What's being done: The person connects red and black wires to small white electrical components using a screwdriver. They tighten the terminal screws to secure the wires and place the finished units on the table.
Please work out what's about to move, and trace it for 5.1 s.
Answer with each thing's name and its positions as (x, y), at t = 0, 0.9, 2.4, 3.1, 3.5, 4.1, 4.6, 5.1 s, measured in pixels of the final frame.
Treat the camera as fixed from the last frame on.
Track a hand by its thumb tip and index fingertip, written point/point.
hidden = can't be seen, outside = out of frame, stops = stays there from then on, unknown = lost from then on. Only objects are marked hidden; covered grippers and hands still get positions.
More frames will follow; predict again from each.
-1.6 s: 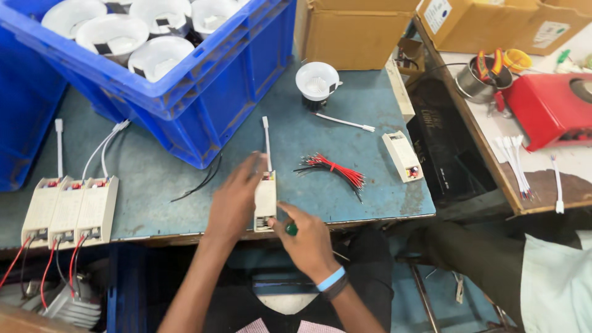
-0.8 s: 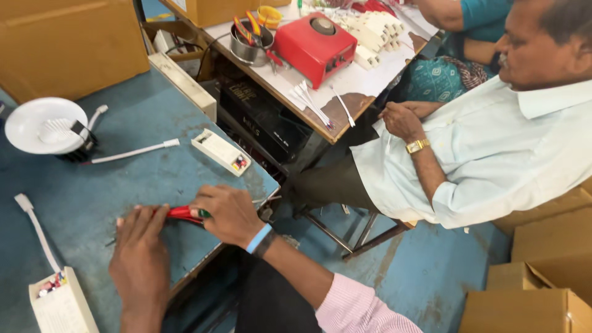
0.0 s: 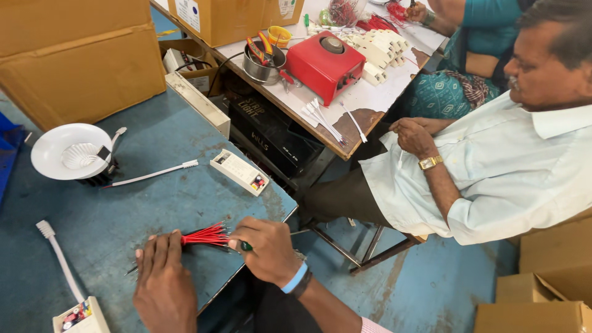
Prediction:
green-handled screwdriver: (262, 242) (266, 241) (421, 297) (419, 292) (394, 268) (373, 267) (278, 217) (272, 252)
short red wire: hidden (215, 218) (217, 215) (217, 215) (217, 215) (217, 215) (225, 212) (183, 246)
left hand: (176, 264)/(175, 231) (182, 254)/(175, 276) (191, 249)/(184, 238) (197, 250)/(187, 265) (202, 247)/(195, 257) (205, 245)/(197, 254) (206, 241)/(196, 249) (194, 318)/(185, 292)
right hand: (231, 241)/(232, 241) (236, 229)/(237, 223) (476, 187)/(474, 166) (400, 155)/(389, 142) (369, 155)/(355, 147) (377, 145)/(355, 141) (252, 214)/(252, 205) (242, 256)/(235, 254)

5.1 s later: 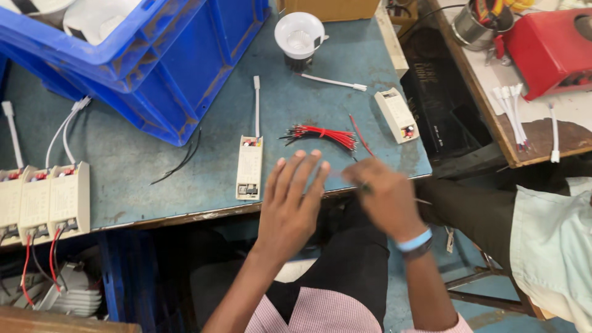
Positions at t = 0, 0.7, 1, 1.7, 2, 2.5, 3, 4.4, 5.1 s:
green-handled screwdriver: (384, 192) (388, 177) (389, 171) (244, 145) (241, 142) (242, 142) (239, 140) (264, 135) (378, 183)
short red wire: (320, 147) (253, 154) (218, 158) (219, 183) (218, 185) (216, 186) (214, 185) (219, 179) (191, 194)
left hand: (309, 193)/(315, 169) (272, 184)/(235, 157) (239, 179)/(219, 157) (233, 179)/(227, 180) (233, 178)/(226, 181) (232, 181)/(227, 182) (235, 179)/(229, 182) (231, 179)/(227, 179) (246, 176)/(235, 151)
right hand: (358, 179)/(354, 175) (363, 158)/(369, 158) (359, 154)/(371, 158) (246, 94)/(265, 131) (239, 91)/(261, 126) (238, 90)/(261, 127) (236, 89)/(260, 127) (273, 105)/(289, 143) (355, 161)/(359, 156)

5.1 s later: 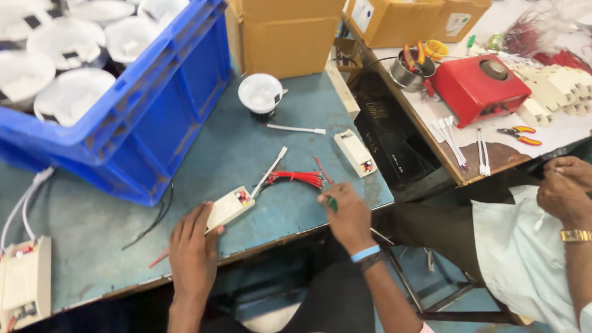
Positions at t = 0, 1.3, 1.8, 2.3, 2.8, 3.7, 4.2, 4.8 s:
green-handled screwdriver: (350, 216) (333, 248) (256, 227) (246, 183) (212, 190) (203, 193) stops
short red wire: (165, 255) (169, 233) (169, 233) (169, 233) (169, 233) (169, 233) (169, 233) hidden
short black wire: hidden (290, 230) (173, 235) (191, 232) stops
left hand: (221, 227)/(209, 203) (275, 236)/(280, 224) (179, 232)/(171, 223) (201, 226)/(195, 223) (197, 228)/(195, 229) (200, 227)/(196, 228) stops
right hand: (325, 198)/(328, 193) (300, 232)/(305, 225) (225, 227)/(216, 209) (241, 158)/(241, 180) (212, 138)/(237, 174) (194, 146)/(223, 177) (190, 148)/(222, 181) (190, 157)/(221, 187)

